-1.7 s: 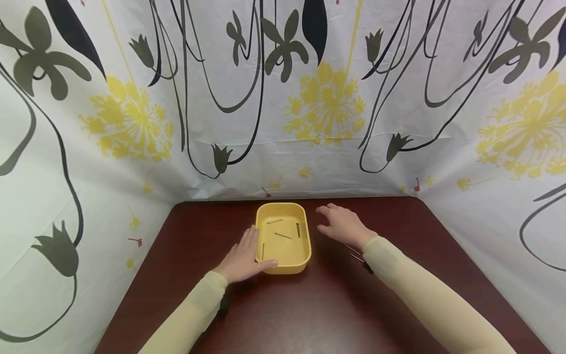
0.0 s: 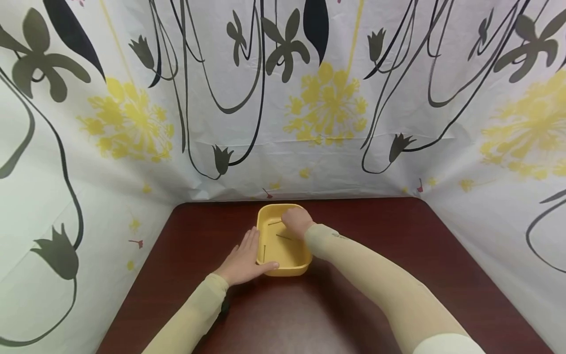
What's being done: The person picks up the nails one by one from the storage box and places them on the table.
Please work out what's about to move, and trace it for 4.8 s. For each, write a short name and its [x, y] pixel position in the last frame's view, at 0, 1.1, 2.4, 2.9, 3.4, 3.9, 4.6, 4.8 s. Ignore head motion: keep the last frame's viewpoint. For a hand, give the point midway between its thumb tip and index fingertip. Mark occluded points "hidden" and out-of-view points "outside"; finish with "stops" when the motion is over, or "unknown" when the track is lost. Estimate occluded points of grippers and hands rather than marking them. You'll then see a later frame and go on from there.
right hand: [293, 226] [293, 229] [288, 231] [288, 231] [293, 231] [306, 229] [332, 232] [346, 237]

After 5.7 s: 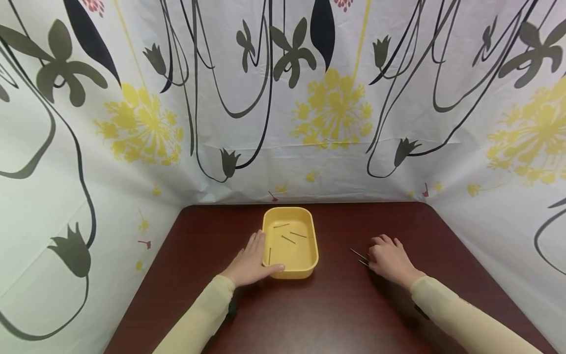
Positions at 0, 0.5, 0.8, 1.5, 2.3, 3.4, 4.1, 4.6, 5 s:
right hand: [377, 263] [378, 265] [378, 263] [358, 237] [328, 219] [296, 230] [299, 236] stops

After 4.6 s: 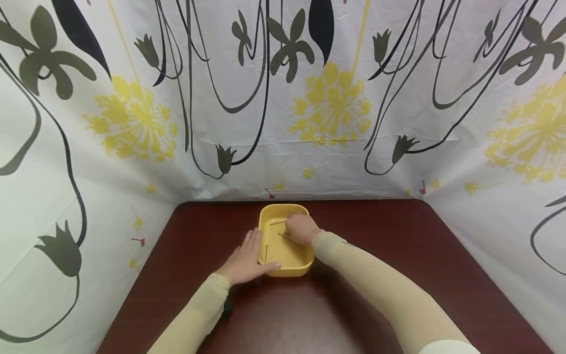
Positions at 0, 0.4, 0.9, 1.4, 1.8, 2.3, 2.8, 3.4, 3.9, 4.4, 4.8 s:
right hand: [293, 235] [294, 236] [292, 232] [296, 226] [300, 224] [308, 226] [323, 229] [350, 241] [359, 252] [362, 263] [362, 263]

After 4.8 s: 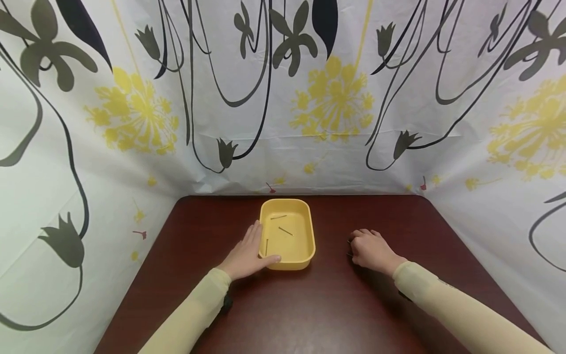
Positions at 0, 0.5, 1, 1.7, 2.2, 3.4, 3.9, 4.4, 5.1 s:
right hand: [362, 258] [359, 257] [344, 234] [322, 231] [311, 235] [305, 238] unknown

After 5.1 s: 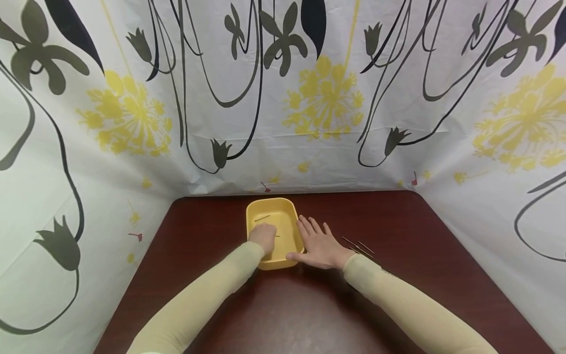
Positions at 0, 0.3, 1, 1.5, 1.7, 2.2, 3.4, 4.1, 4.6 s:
thin metal nail: hidden hidden hidden hidden [271, 245] [266, 232] hidden hidden hidden
left hand: [275, 240] [275, 242] [274, 240] [272, 237] [273, 238] [271, 228] [215, 217] [208, 229] [212, 244]

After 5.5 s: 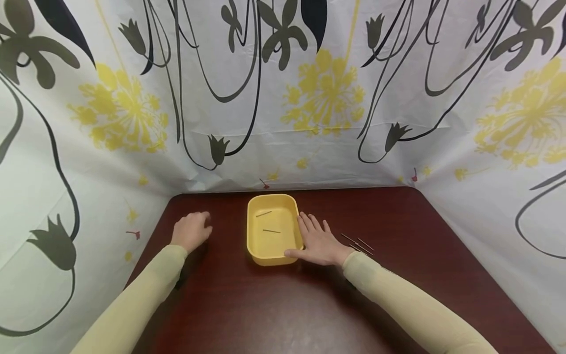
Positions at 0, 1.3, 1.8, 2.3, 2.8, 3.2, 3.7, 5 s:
thin metal nail: [272, 231] [272, 231] [272, 231] [275, 229] [275, 229] [276, 230] [274, 228] [264, 218]
left hand: [216, 225] [275, 212] [273, 228] [273, 231] [273, 230] [273, 231] [271, 232] [259, 222]

